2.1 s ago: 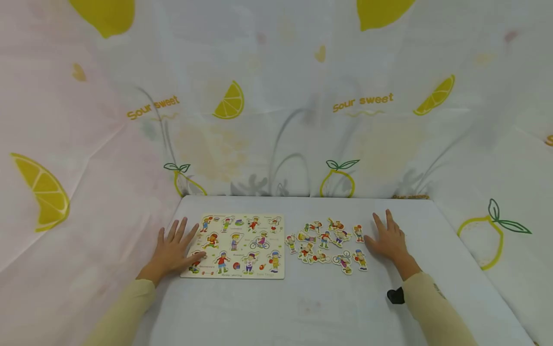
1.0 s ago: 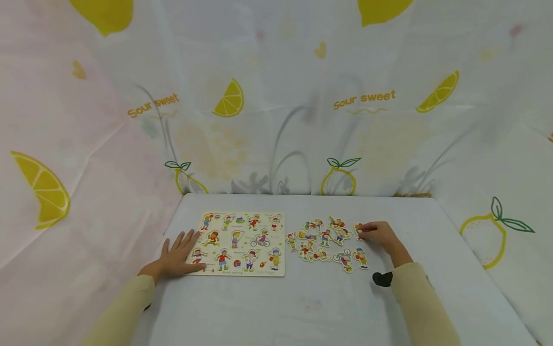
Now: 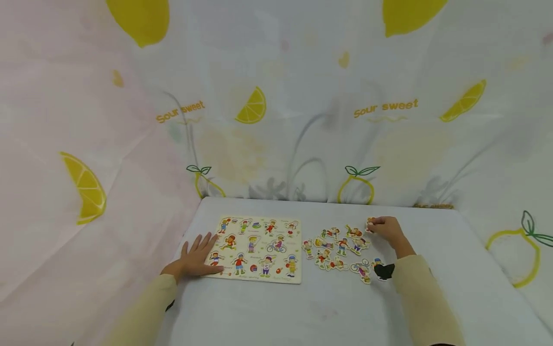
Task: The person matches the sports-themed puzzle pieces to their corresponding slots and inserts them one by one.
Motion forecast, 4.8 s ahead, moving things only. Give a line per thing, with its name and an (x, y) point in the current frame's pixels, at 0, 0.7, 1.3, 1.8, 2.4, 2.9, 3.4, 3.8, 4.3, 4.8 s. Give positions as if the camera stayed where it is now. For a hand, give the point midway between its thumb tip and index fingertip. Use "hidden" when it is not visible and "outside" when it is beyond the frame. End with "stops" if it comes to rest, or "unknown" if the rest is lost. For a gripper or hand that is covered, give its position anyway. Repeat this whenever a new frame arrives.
orange-haired ball player puzzle piece: (343, 225) (301, 208) (261, 216) (242, 222) (225, 226) stops

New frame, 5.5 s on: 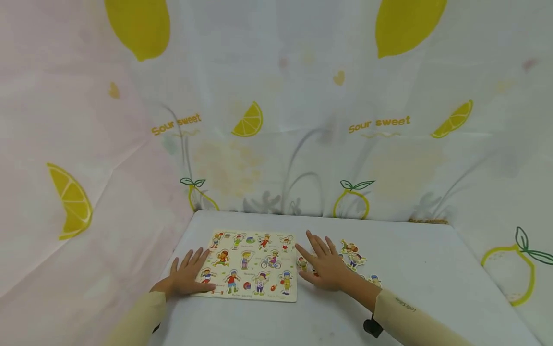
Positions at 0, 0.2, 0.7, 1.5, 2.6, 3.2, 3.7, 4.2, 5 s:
child with red ball puzzle piece: hidden hidden hidden (332, 281) (322, 247) (313, 243) (309, 244) (305, 250) (286, 257)
right hand: (293, 260) (303, 268) (322, 285) (324, 283) (314, 245) (307, 243) (301, 244) (298, 250) (280, 258)

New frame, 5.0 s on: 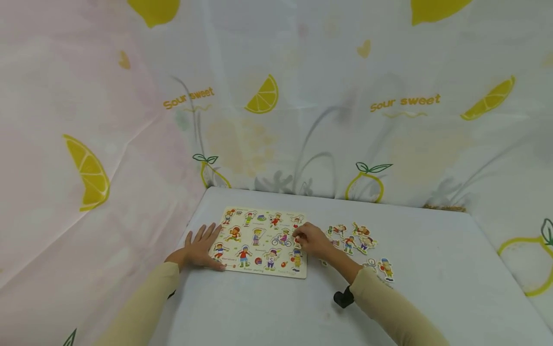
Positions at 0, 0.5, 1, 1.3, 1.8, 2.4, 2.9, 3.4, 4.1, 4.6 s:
child with red ball puzzle piece: (297, 238) (276, 240) (302, 219) (298, 223) stops
right hand: (290, 239) (269, 240) (295, 220) (294, 222) (290, 225) (291, 220) (309, 227) (330, 244) (362, 262) (373, 271)

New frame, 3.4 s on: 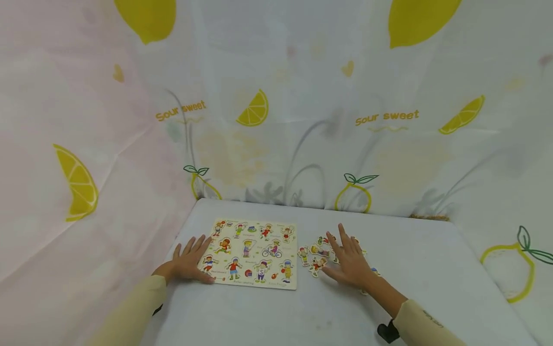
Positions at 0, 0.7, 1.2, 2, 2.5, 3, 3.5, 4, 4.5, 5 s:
blue-capped child in yellow puzzle piece: hidden hidden (374, 279) (381, 257) (355, 233) (301, 256) (286, 270) stops
right hand: (320, 252) (351, 270) (363, 279) (375, 257) (349, 236) (296, 257) (280, 272) (281, 272) (287, 256) (312, 245)

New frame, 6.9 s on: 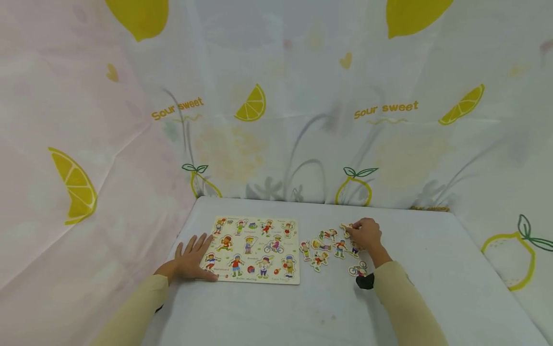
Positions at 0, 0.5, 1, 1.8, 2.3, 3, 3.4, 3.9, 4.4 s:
running child in orange puzzle piece: (348, 230) (320, 218) (271, 225) (228, 242) stops
right hand: (346, 230) (314, 218) (267, 221) (222, 241) (220, 242) (220, 245) (217, 237) unknown

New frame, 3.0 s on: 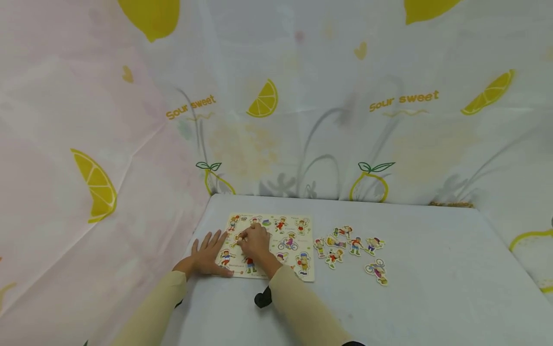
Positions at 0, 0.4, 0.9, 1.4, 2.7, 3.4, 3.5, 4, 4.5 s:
skateboarding child puzzle piece: (342, 231) (342, 231) (342, 231) (342, 231) (343, 231) (343, 231) (343, 229) (331, 225) (298, 230)

